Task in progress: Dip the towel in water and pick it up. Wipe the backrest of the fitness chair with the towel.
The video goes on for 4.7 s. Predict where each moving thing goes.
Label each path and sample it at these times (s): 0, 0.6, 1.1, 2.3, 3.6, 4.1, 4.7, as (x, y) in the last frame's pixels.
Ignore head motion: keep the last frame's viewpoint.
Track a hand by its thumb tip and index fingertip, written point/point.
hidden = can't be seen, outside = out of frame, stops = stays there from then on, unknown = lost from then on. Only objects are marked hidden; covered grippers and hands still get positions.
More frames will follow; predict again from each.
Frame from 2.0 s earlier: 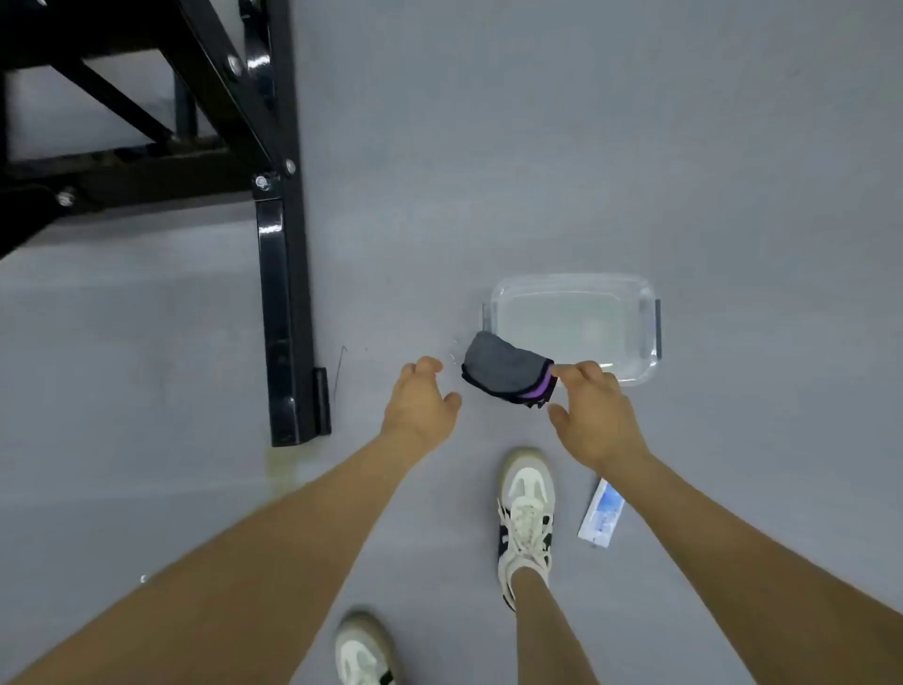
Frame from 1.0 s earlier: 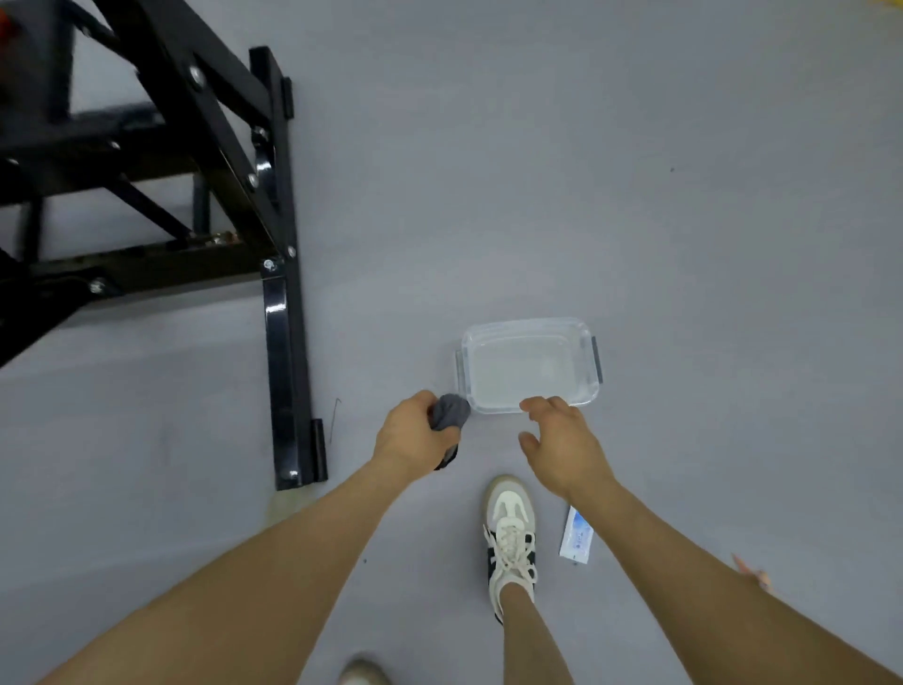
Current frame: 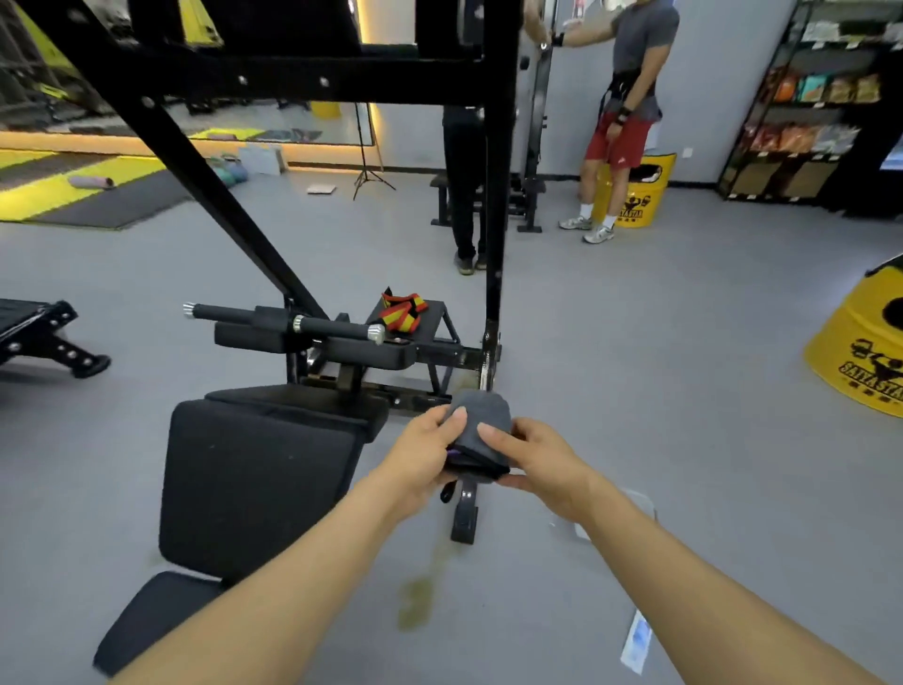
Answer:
gray and purple towel: (478, 432) (64, 479) (40, 523) (192, 445) (205, 433) (195, 432) (176, 416)
left hand: (464, 408)/(479, 412) (80, 459)/(130, 454) (69, 506)/(64, 507) (216, 451)/(188, 435) (221, 446)/(212, 419) (205, 448)/(199, 417) (189, 403)/(180, 397)
right hand: (477, 426)/(478, 432) (92, 464)/(93, 461) (162, 447)/(179, 436) (240, 430)/(241, 409) stops

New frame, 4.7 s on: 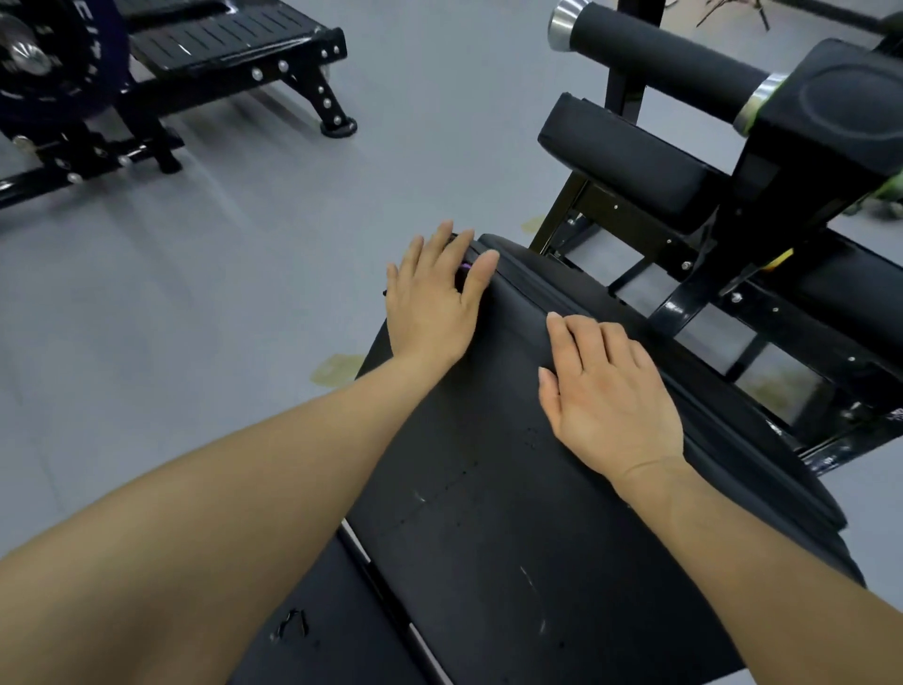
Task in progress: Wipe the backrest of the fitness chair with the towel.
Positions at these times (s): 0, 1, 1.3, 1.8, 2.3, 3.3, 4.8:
gray and purple towel: (461, 271) (478, 314) (480, 297) (498, 297) (497, 301) (450, 311) (505, 388)
left hand: (489, 253)/(469, 227) (500, 313)/(468, 288) (495, 302)/(470, 279) (511, 300)/(486, 288) (509, 303)/(488, 292) (461, 315)/(439, 312) (522, 387)/(493, 383)
right hand: (552, 365)/(570, 315) (554, 367)/(573, 314) (554, 369)/(573, 316) (554, 368)/(573, 316) (556, 367)/(577, 316) (555, 368)/(580, 316) (632, 459)/(650, 392)

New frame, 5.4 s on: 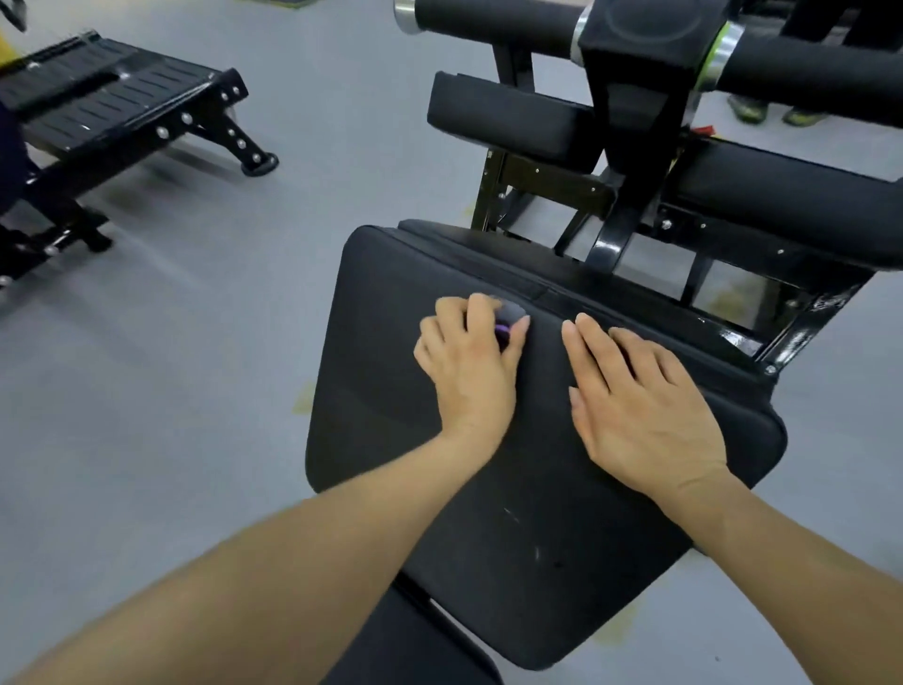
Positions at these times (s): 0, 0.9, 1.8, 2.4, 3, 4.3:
gray and purple towel: (505, 321) (488, 319) (373, 326) (355, 368) (334, 382) (362, 466)
left hand: (519, 319)/(491, 324) (496, 321)/(471, 324) (378, 324)/(356, 336) (357, 365)/(334, 369) (335, 379)/(317, 392) (358, 457)/(346, 473)
right hand: (582, 379)/(585, 315) (581, 381)/(587, 316) (582, 380)/(585, 317) (494, 389)/(495, 337) stops

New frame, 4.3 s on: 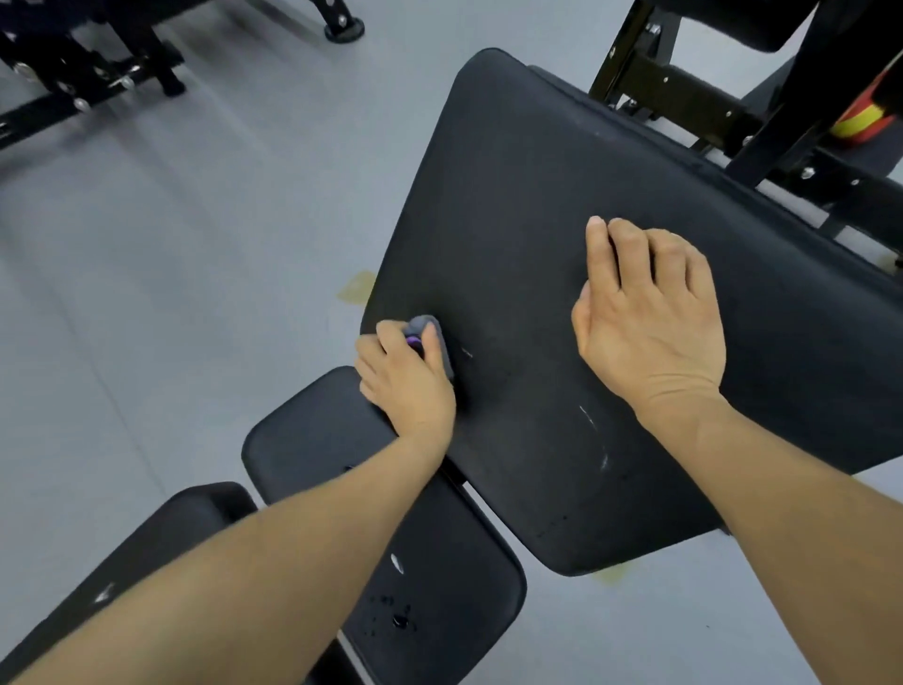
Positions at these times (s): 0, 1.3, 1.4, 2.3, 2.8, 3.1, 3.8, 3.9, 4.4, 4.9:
gray and purple towel: (423, 338) (384, 267) (384, 249) (450, 307) (478, 321) (467, 282) (525, 338) (513, 311) (562, 286) (615, 251)
left hand: (422, 327)/(404, 342) (386, 255)/(368, 269) (389, 240)/(371, 255) (455, 294)/(443, 312) (484, 314)/(467, 328) (470, 278)/(454, 294) (526, 335)/(507, 346) (515, 304)/(494, 315) (573, 278)/(552, 286) (628, 245)/(597, 254)
right hand: (602, 270)/(620, 208) (603, 271)/(620, 209) (602, 272)/(619, 211) (601, 271)/(620, 209) (603, 273)/(621, 210) (604, 272)/(621, 210) (602, 274)/(618, 211) (601, 274)/(617, 211) (742, 278)/(782, 202) (740, 282)/(774, 209)

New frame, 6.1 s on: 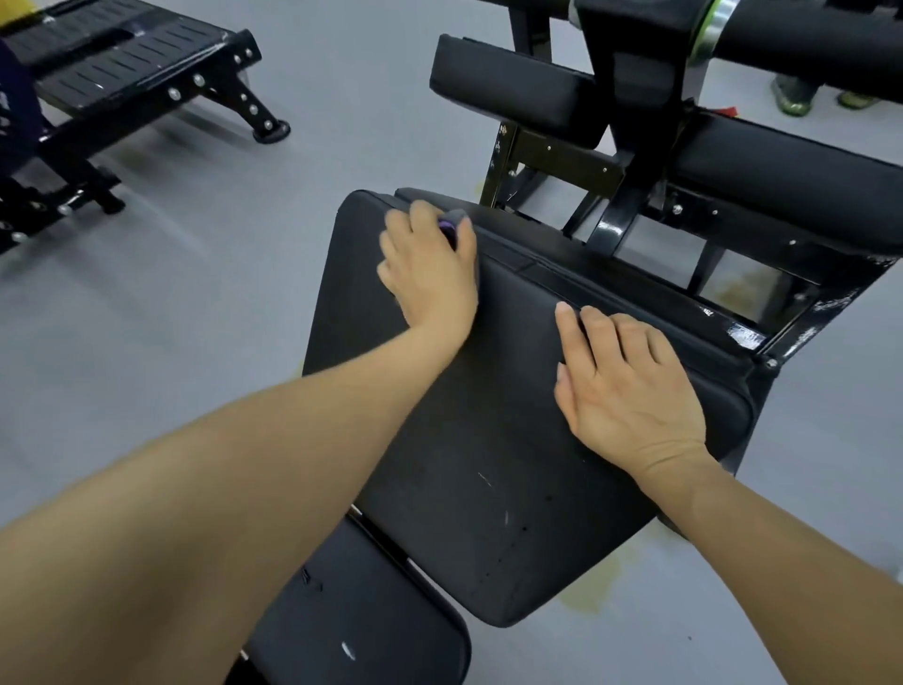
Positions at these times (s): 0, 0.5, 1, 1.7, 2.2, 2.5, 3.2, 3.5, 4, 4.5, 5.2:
gray and purple towel: (450, 227) (443, 248) (500, 290) (531, 335) (535, 332) (526, 341) (570, 302) (569, 279) (564, 324) (527, 377) (492, 335)
left hand: (459, 220)/(438, 230) (453, 246)/(432, 248) (500, 282)/(479, 282) (530, 331)/(505, 332) (537, 333)/(512, 329) (535, 337)/(509, 324) (578, 304)/(549, 288) (571, 281)/(543, 265) (571, 319)/(545, 307) (526, 379)/(501, 370) (490, 333)/(468, 322)
right hand: (570, 354)/(580, 298) (572, 353)/(582, 297) (570, 353)/(585, 294) (569, 360)/(586, 301) (569, 364)/(586, 310) (614, 379)/(620, 342) (663, 391)/(672, 374) (658, 390)/(675, 366) (667, 392)/(679, 372) (672, 389)/(684, 378) (672, 375)/(687, 375)

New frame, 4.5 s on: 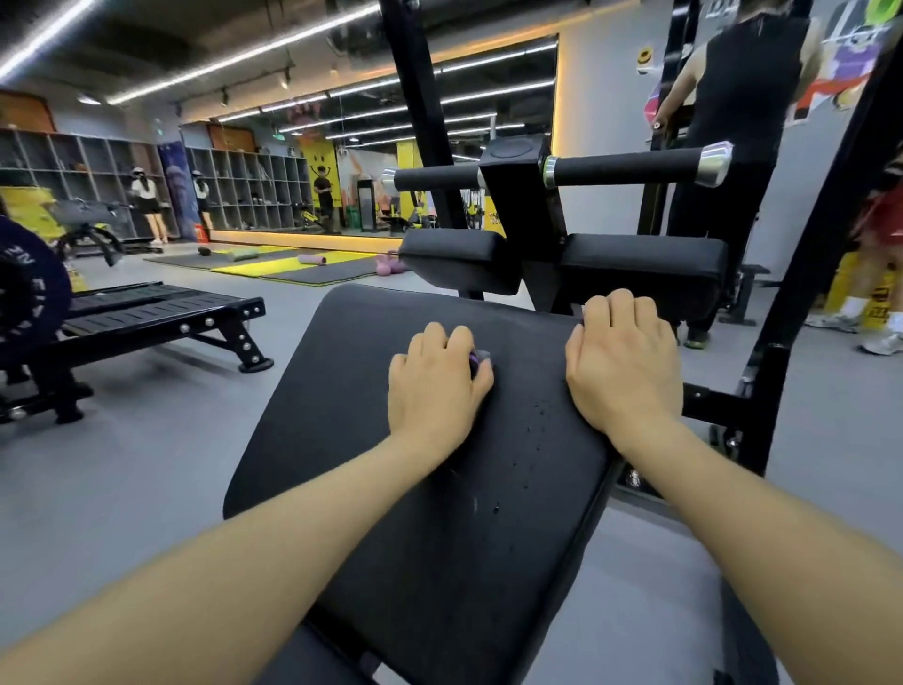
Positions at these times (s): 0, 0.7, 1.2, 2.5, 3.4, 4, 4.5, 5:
gray and purple towel: (478, 359) (446, 337) (391, 448) (349, 451) (382, 492) (472, 440) (488, 392) (512, 301)
left hand: (478, 356)/(455, 358) (444, 327)/(426, 331) (390, 453)/(368, 465) (341, 433)/(328, 443) (376, 482)/(358, 495) (471, 438)/(450, 447) (498, 377)/(476, 386) (516, 295)/(495, 297)
right hand: (591, 325)/(601, 329) (591, 327)/(603, 329) (537, 350)/(561, 327) (496, 405)/(527, 377) (498, 406)/(527, 386) (584, 356)/(589, 338) (599, 352)/(618, 329) (605, 345)/(619, 321)

